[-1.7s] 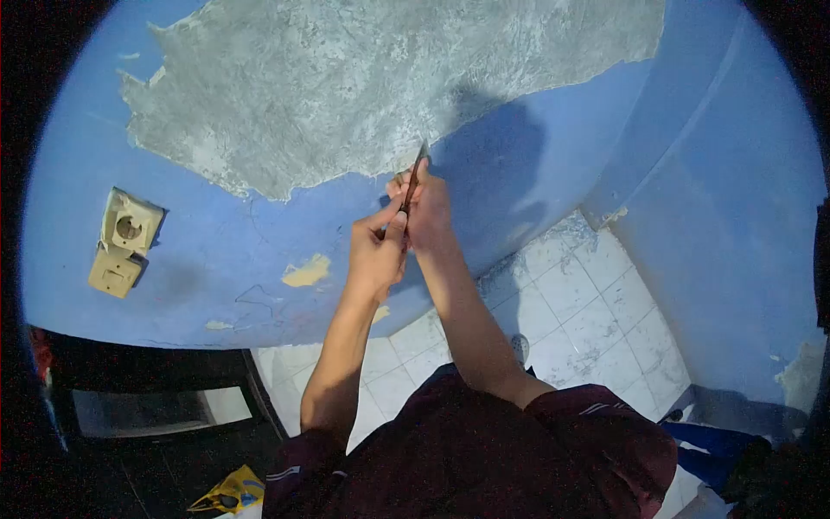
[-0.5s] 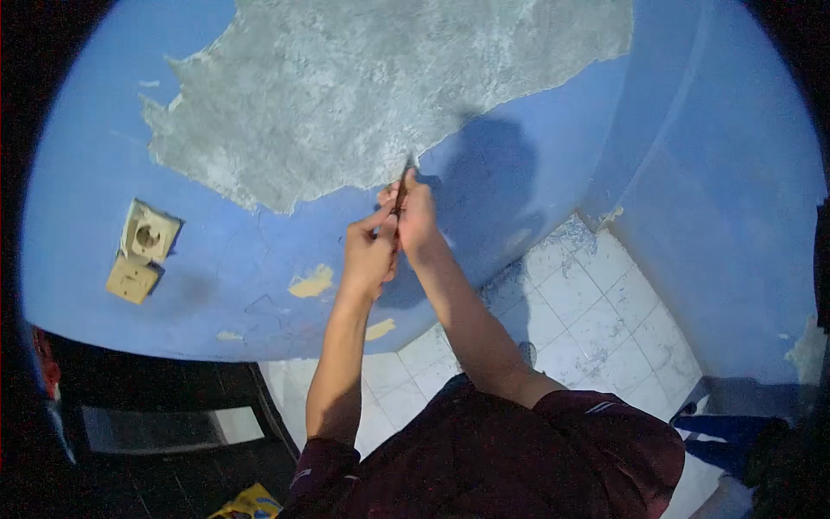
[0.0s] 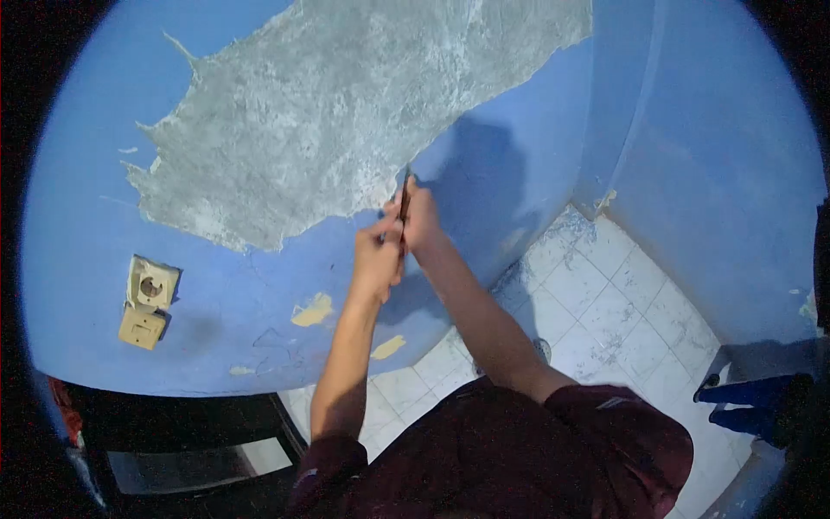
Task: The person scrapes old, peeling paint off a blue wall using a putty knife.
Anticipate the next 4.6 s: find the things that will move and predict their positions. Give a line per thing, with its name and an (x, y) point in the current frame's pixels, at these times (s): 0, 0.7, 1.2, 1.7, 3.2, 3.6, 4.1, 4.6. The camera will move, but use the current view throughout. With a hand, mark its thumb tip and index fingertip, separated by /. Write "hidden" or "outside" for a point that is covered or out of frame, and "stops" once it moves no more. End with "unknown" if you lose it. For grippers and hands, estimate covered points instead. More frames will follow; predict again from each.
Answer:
putty knife with black handle: (403, 214) (390, 217) (382, 229) (384, 225) (386, 225) (379, 228) (388, 222) (381, 219)
left hand: (396, 223)/(402, 213) (385, 239)/(389, 224) (383, 242)/(388, 229) (380, 239)/(383, 225) (382, 248)/(379, 231) (375, 244)/(374, 226) (384, 241)/(380, 227) (374, 237)/(372, 221)
right hand: (413, 174)/(398, 193) (394, 186)/(385, 203) (391, 189)/(382, 206) (392, 189)/(381, 205) (395, 189)/(383, 209) (392, 187)/(381, 202) stops

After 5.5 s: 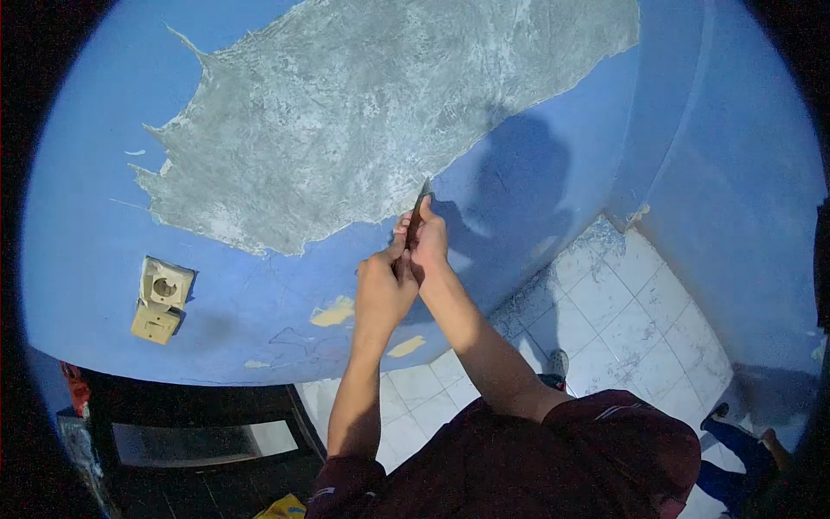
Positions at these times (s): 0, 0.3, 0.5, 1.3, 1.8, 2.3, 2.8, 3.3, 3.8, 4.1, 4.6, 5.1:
left hand: (402, 260)/(402, 237) (410, 259)/(408, 238) (412, 268)/(409, 241) (407, 263)/(406, 238) (416, 267)/(412, 241) (415, 268)/(411, 248) (420, 253)/(413, 232) (411, 255)/(408, 236) (414, 267)/(409, 251) (416, 264)/(411, 244) (426, 260)/(421, 239) (419, 253)/(414, 232)

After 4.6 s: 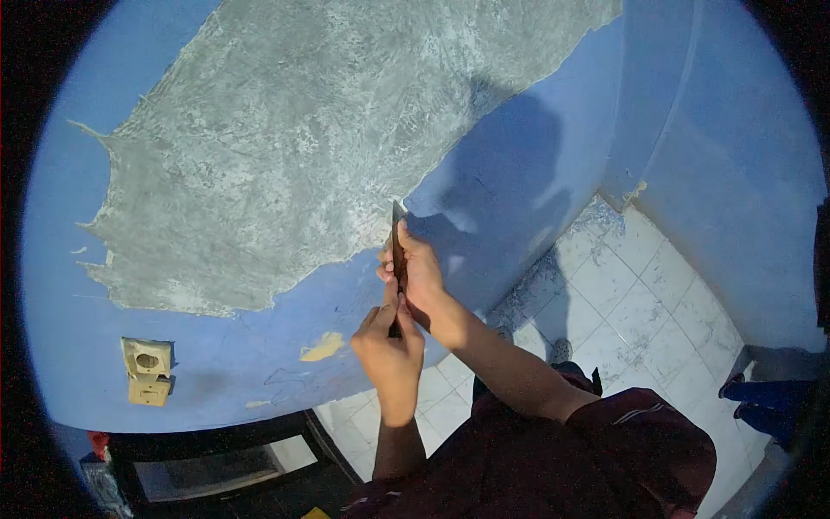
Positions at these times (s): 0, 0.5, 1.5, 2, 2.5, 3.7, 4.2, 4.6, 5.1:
putty knife with black handle: (399, 269) (394, 262) (386, 264) (394, 236) (470, 280) (397, 265) (393, 274) (391, 276) (403, 271)
left hand: (403, 303)/(394, 280) (393, 298)/(385, 274) (384, 302)/(379, 279) (398, 264)/(383, 255) (463, 311)/(460, 299) (397, 307)/(391, 298) (393, 307)/(388, 301) (392, 307)/(387, 304) (409, 306)/(401, 295)
right hand: (404, 218)/(395, 244) (405, 212)/(389, 240) (405, 211)/(386, 231) (414, 205)/(395, 213) (487, 230)/(467, 248) (410, 215)/(392, 248) (403, 221)/(390, 258) (403, 220)/(393, 263) (408, 216)/(399, 254)

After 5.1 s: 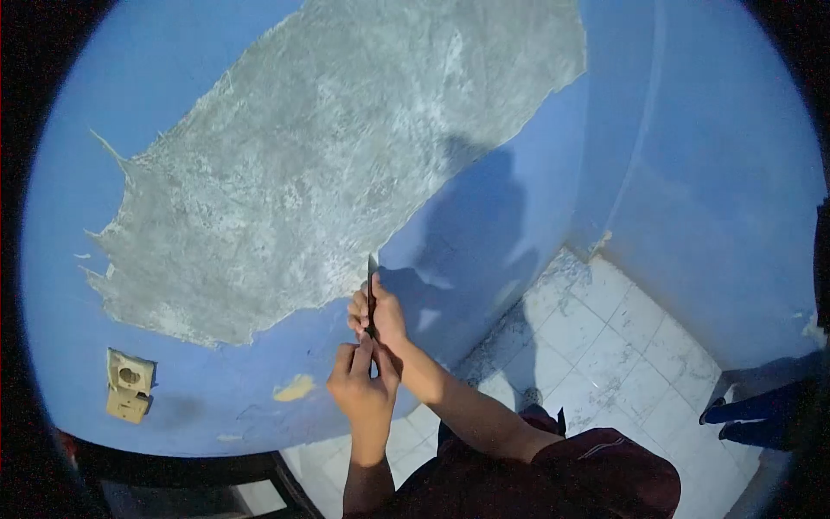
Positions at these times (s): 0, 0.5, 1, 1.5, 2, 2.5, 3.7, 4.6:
putty knife with black handle: (371, 318) (372, 323) (372, 321) (358, 309) (365, 313) (367, 318) (492, 278) (543, 193)
left hand: (375, 348)/(368, 338) (377, 353)/(371, 350) (375, 352)/(369, 347) (352, 337)/(347, 334) (367, 342)/(362, 334) (369, 346)/(363, 341) (482, 284)/(512, 297) (521, 203)/(542, 195)
right hand: (376, 270)/(368, 303) (376, 273)/(370, 311) (381, 270)/(370, 308) (374, 268)/(357, 293) (378, 268)/(366, 298) (381, 272)/(371, 300) (481, 256)/(479, 270) (582, 192)/(570, 174)

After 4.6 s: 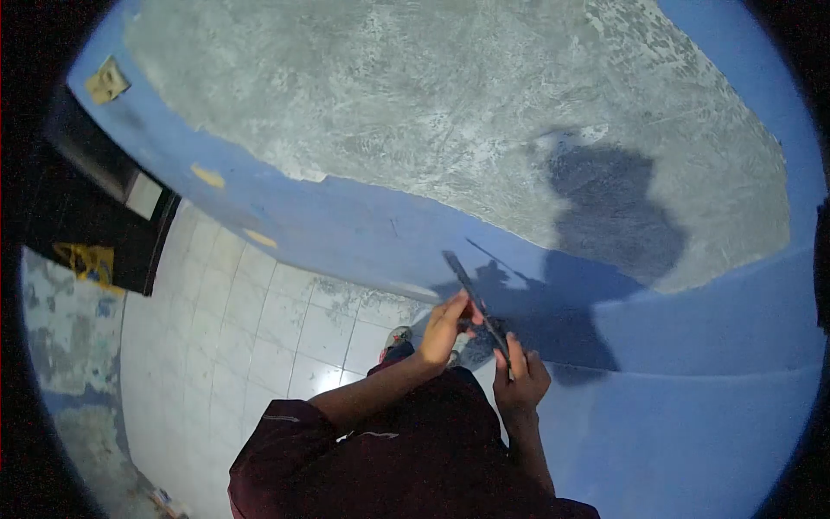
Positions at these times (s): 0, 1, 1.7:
putty knife with black handle: (480, 309) (536, 286) (526, 272)
left hand: (458, 290)/(483, 306) (529, 295)/(556, 310) (536, 277)/(556, 270)
right hand: (498, 352)/(511, 333) (519, 249)/(532, 251) (496, 233)/(504, 232)

